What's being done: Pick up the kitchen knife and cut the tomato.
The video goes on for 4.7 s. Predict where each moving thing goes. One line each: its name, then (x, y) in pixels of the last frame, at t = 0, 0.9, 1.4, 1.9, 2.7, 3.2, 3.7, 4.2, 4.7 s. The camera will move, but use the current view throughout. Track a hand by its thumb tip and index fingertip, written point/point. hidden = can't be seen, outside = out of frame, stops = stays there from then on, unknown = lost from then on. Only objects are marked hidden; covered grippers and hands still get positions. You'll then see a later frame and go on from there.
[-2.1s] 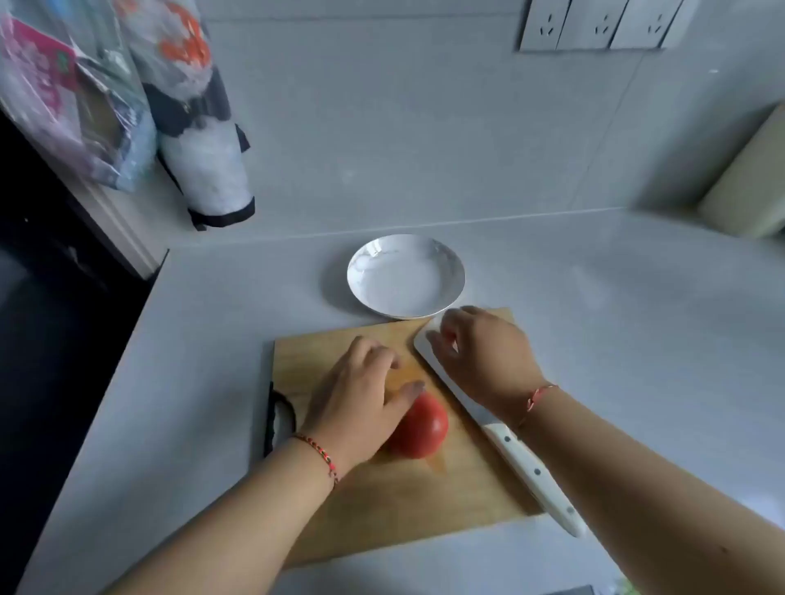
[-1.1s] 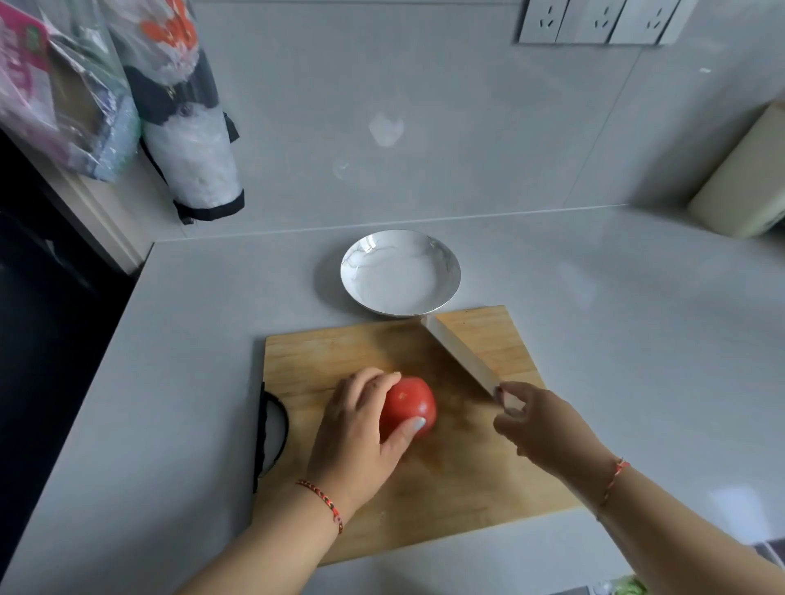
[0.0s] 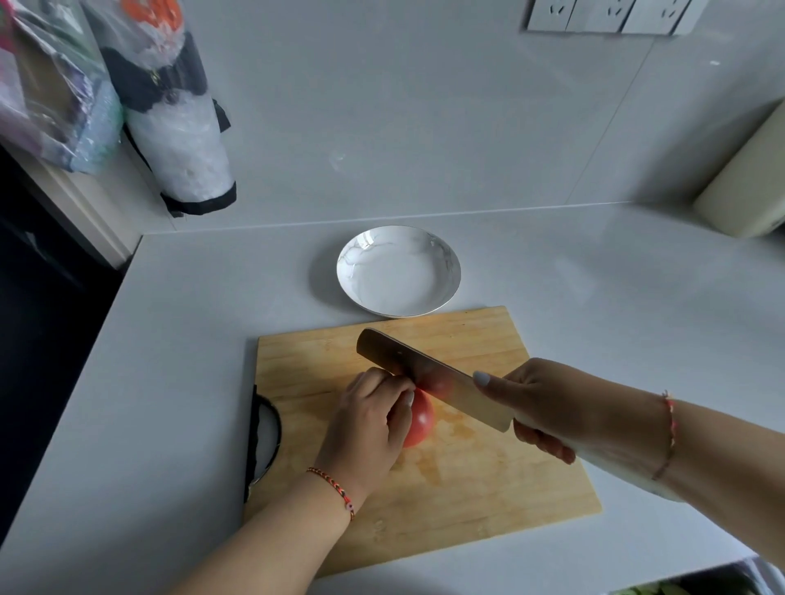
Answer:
kitchen knife with white handle: (481, 405) (463, 405) (457, 408) (489, 412) (468, 402) (471, 407) (479, 424) (484, 433) (493, 416)
right hand: (468, 373)/(513, 434) (447, 377)/(482, 429) (449, 383)/(477, 432) (483, 387)/(527, 444) (455, 369)/(489, 431) (458, 374)/(490, 437) (466, 399)/(493, 452) (476, 410)/(507, 459) (486, 391)/(534, 453)

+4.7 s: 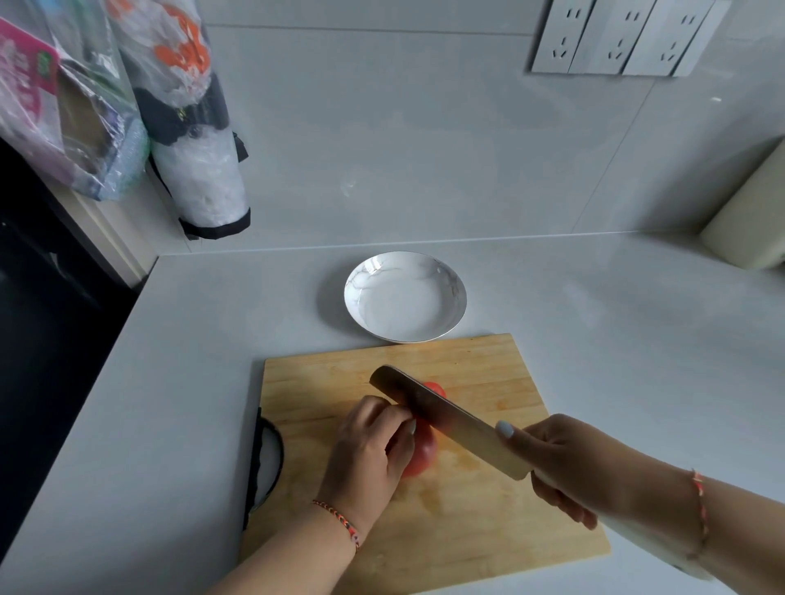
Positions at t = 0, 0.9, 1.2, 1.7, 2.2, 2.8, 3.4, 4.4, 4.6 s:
kitchen knife with white handle: (497, 449) (460, 435) (492, 463) (494, 476) (488, 461) (506, 468) (497, 467) (464, 461) (477, 473)
right hand: (490, 422)/(539, 489) (447, 401)/(492, 466) (480, 434)/(511, 499) (485, 450)/(520, 505) (487, 428)/(507, 491) (500, 441)/(532, 512) (486, 442)/(525, 512) (451, 434)/(487, 488) (473, 438)/(507, 499)

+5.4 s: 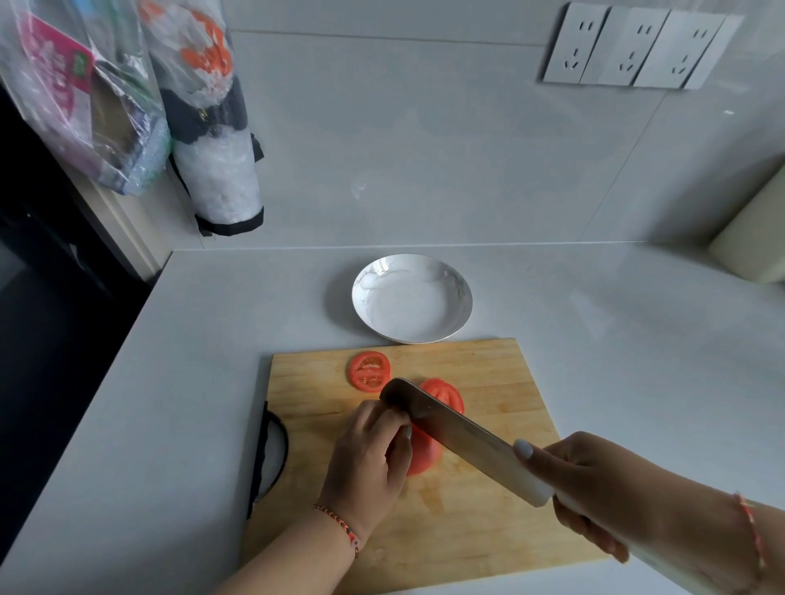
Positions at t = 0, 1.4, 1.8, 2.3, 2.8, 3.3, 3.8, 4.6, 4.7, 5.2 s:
kitchen knife with white handle: (514, 475) (488, 473) (469, 465) (482, 465) (503, 464) (491, 459) (494, 464) (456, 453) (450, 454) (473, 467)
right hand: (509, 446)/(545, 519) (475, 441)/(511, 508) (455, 435)/(489, 494) (484, 426)/(500, 484) (491, 428)/(549, 499) (480, 425)/(531, 496) (479, 431)/(523, 503) (438, 422)/(474, 477) (434, 424)/(465, 476) (464, 431)/(499, 487)

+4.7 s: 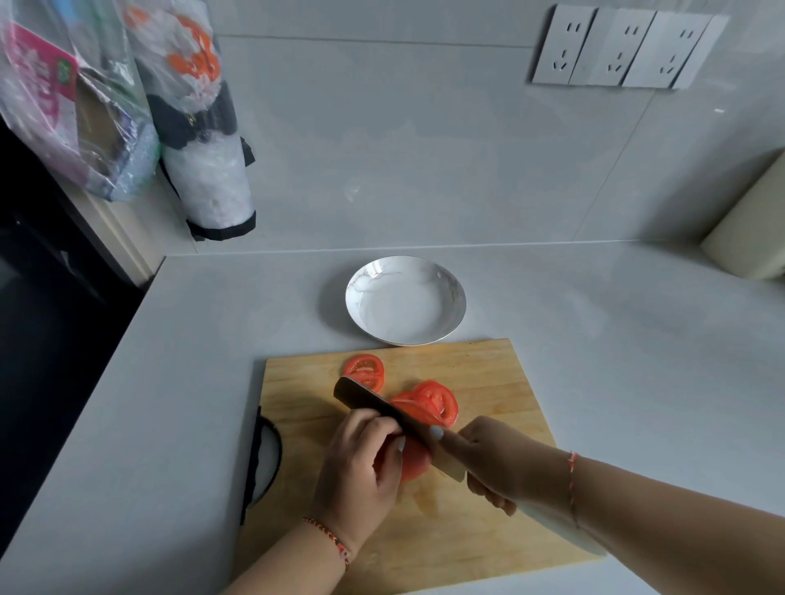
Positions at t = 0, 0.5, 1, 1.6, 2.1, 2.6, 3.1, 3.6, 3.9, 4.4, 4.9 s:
kitchen knife with white handle: (443, 456) (465, 469) (477, 447) (481, 453) (476, 450) (488, 473) (477, 485) (465, 476) (445, 463) (452, 479) (425, 473)
red tomato: (410, 456) (411, 457) (407, 457) (409, 457) (408, 459) (407, 458) (406, 460) (406, 460) (406, 462) (404, 464) (396, 469)
left hand: (399, 435)/(401, 429) (398, 438)/(400, 430) (392, 443)/(397, 435) (397, 443)/(398, 437) (398, 441)/(398, 438) (396, 439)/(402, 436) (395, 438)/(401, 435) (398, 440)/(401, 438) (396, 442)/(401, 438) (394, 443)/(401, 443) (386, 443)/(391, 441)
right hand: (426, 426)/(458, 479) (456, 433)/(492, 489) (479, 402)/(494, 464) (478, 411)/(490, 464) (475, 418)/(473, 446) (479, 435)/(507, 501) (470, 452)/(495, 519) (458, 442)/(483, 506) (434, 425)/(460, 486) (444, 445)/(458, 501) (420, 439)/(432, 497)

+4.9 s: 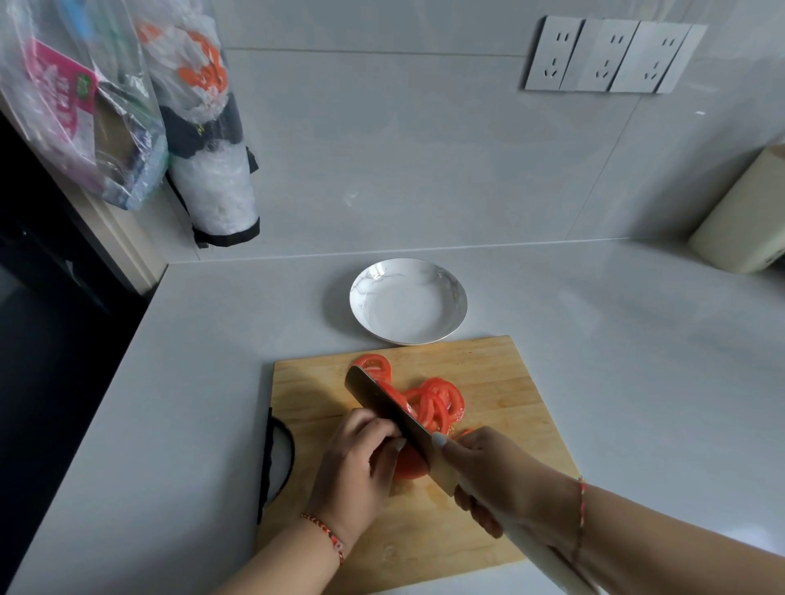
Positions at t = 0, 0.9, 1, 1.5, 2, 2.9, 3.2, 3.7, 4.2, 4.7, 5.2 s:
kitchen knife with white handle: (438, 464) (453, 478) (457, 474) (452, 470) (455, 474) (476, 456) (475, 460) (487, 478) (474, 475) (473, 472) (457, 473)
right hand: (431, 431)/(446, 486) (451, 448)/(476, 503) (463, 435)/(476, 488) (446, 435)/(469, 482) (451, 444)/(467, 488) (471, 425)/(476, 475) (477, 424)/(469, 471) (478, 444)/(491, 504) (463, 442)/(480, 492) (460, 440)/(479, 489) (446, 441)/(469, 492)

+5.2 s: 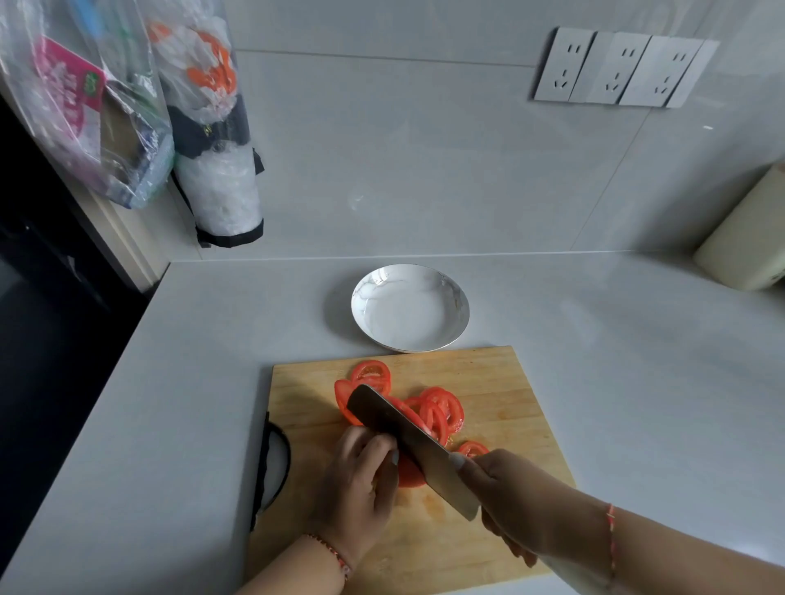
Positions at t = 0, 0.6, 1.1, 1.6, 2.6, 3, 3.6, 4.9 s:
kitchen knife with white handle: (455, 487) (456, 495) (454, 484) (452, 484) (472, 486) (474, 514) (458, 503) (443, 485)
left hand: (394, 457)/(401, 447) (394, 452)/(399, 442) (387, 454)/(394, 452) (388, 458)/(392, 451) (389, 459)/(393, 459) (386, 462)/(393, 453) (386, 462)/(392, 456) (389, 462)/(393, 461)
right hand: (445, 454)/(467, 507) (449, 465)/(471, 511) (460, 443)/(452, 472) (455, 445)/(444, 472) (474, 447)/(480, 510) (466, 479)/(467, 523) (446, 462)/(458, 515) (435, 451)/(452, 495)

